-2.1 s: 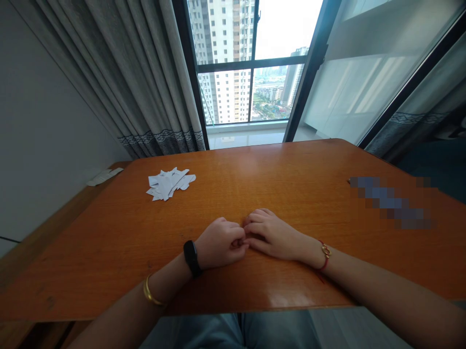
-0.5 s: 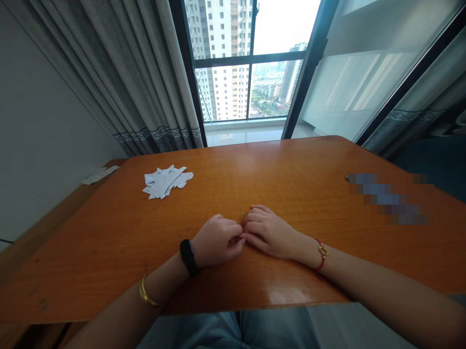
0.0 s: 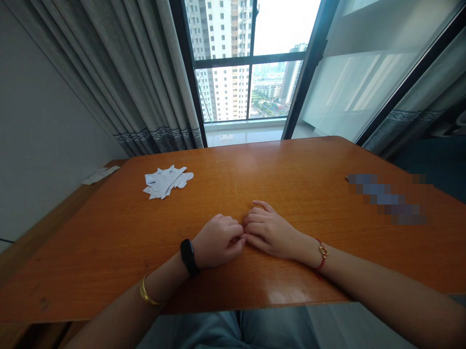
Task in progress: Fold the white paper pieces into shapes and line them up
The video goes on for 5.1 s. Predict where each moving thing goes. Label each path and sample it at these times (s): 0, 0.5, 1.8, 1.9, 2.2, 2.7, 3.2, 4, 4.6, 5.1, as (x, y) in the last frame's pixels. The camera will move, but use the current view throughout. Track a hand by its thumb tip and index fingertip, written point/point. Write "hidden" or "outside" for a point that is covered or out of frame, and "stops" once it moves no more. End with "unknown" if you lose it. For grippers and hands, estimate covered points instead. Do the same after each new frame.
pile of white folded paper pieces (squares): (167, 181) (167, 181) (167, 181) (167, 181) (167, 181) (167, 181) (189, 187) (235, 200) (236, 202) (235, 188)
stack of long white paper boats: hidden hidden hidden hidden hidden hidden hidden (238, 190) (264, 182) (264, 183)
left hand: (242, 241)/(236, 245) (243, 239)/(234, 247) (241, 241)/(236, 246) (242, 242)/(236, 246) (243, 243)/(237, 247) (216, 190)/(213, 184) unknown
right hand: (244, 236)/(246, 238) (245, 238)/(246, 240) (245, 237)/(247, 239) (245, 237)/(247, 240) (246, 240)/(247, 242) (248, 232)/(249, 236) (245, 233)/(240, 227) (251, 212)/(254, 185) (273, 185)/(282, 186) (275, 183)/(283, 187)

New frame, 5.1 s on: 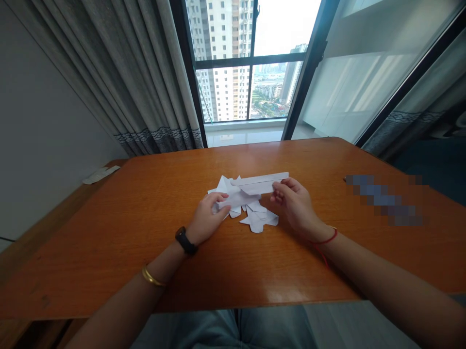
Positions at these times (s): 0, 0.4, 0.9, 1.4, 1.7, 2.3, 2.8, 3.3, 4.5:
pile of white folded paper pieces (squares): (237, 202) (237, 202) (237, 202) (237, 202) (237, 202) (237, 202) (232, 201) (227, 197) (231, 196)
stack of long white paper boats: (262, 183) (257, 184) (241, 200) (237, 207) (236, 211) (270, 177) stops
left hand: (231, 206)/(225, 207) (227, 200)/(217, 197) (227, 210)/(225, 200) (244, 226)/(237, 196) (243, 227)/(239, 204) (225, 208)/(223, 199) (213, 200)/(218, 191) (250, 215)/(256, 208) (245, 196)/(235, 194)
right hand: (273, 183)/(281, 187) (273, 185)/(276, 190) (257, 199)/(256, 198) (253, 203)/(256, 208) (254, 207)/(255, 197) (276, 185)/(285, 184) (274, 186)/(284, 184) (278, 185)/(286, 182) (278, 184)/(287, 181)

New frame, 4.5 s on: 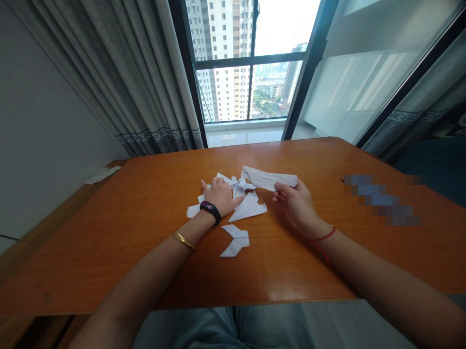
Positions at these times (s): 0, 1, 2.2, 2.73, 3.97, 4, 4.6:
pile of white folded paper pieces (squares): (229, 196) (216, 193) stops
stack of long white paper boats: (269, 179) (246, 200) (240, 224) (242, 222) hidden hidden (285, 153)
left hand: (243, 196)/(233, 194) (229, 201)/(234, 199) (225, 198)/(225, 189) (240, 226)/(236, 224) (215, 209)/(212, 189) (215, 209)/(212, 188) (217, 206)/(216, 197)
right hand: (275, 184)/(283, 181) (259, 198)/(263, 194) (255, 218)/(252, 218) (250, 223)/(254, 224) unknown

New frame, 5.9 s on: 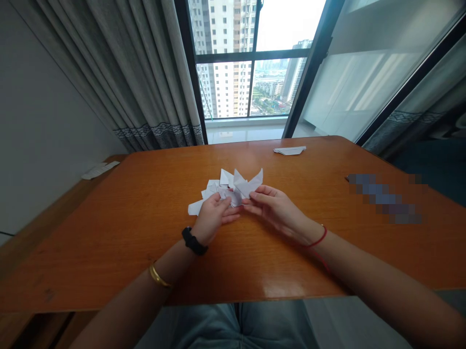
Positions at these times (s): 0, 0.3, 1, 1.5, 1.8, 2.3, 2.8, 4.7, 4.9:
stack of small winged white origami: (246, 186) (243, 191) (214, 183) (228, 193) (230, 192) (251, 204) (249, 203) (293, 158) (293, 159)
left hand: (233, 196)/(233, 191) (244, 204)/(242, 197) (219, 189)/(216, 189) (233, 198)/(230, 194) (234, 199)/(229, 197) (245, 218)/(250, 216) (244, 212)/(245, 208) (235, 205)/(232, 193) (236, 207)/(235, 195)
right hand: (252, 194)/(256, 194) (244, 201)/(252, 206) (250, 184)/(251, 179) (253, 187)/(256, 182) (259, 191)/(260, 186) (255, 203)/(253, 205) (257, 199)/(254, 203) (295, 156)/(298, 160) (297, 158)/(299, 158)

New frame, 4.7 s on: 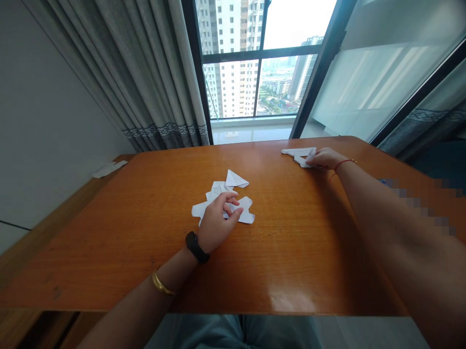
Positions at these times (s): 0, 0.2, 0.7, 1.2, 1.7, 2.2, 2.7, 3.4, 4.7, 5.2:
stack of white paper planes: (244, 210) (244, 210) (244, 210) (241, 211) (246, 207) (211, 187) (241, 213) (177, 175) (250, 206) (257, 196)
left hand: (240, 209)/(237, 196) (241, 211)/(240, 198) (239, 209)/(239, 197) (232, 203)/(231, 199) (242, 207)/(237, 208) (214, 190)/(212, 186) (230, 191)/(245, 211) (178, 176)/(179, 176) (246, 217)/(237, 193) (252, 215)/(252, 213)

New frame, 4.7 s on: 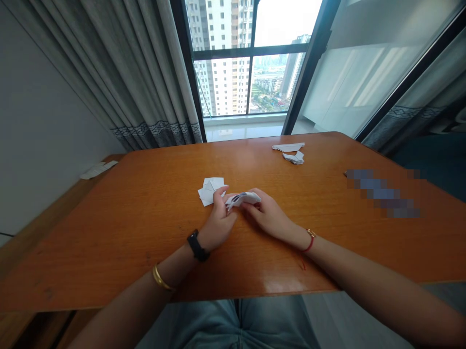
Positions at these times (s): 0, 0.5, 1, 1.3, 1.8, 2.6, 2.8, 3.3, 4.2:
pile of white folded paper pieces (squares): (212, 190) (212, 190) (212, 190) (212, 190) (218, 190) (236, 196) (235, 197) (236, 205) (235, 213)
stack of white paper planes: (242, 200) (248, 190) (252, 199) (306, 171) (302, 171) (308, 171) stops
left hand: (239, 211)/(230, 188) (245, 208)/(244, 207) (244, 212)/(244, 219) (237, 204)/(240, 197) (213, 190)/(215, 188) (233, 200)/(226, 183) (227, 195)/(224, 186) (230, 213)/(225, 187) (232, 207)/(227, 207)
right hand: (244, 204)/(245, 204) (242, 202)/(243, 205) (256, 192)/(262, 197) (306, 170)/(313, 175) (309, 170)/(322, 165) (250, 195)/(252, 187) (253, 186)/(255, 190) (256, 182)/(258, 186) (261, 179)/(261, 181)

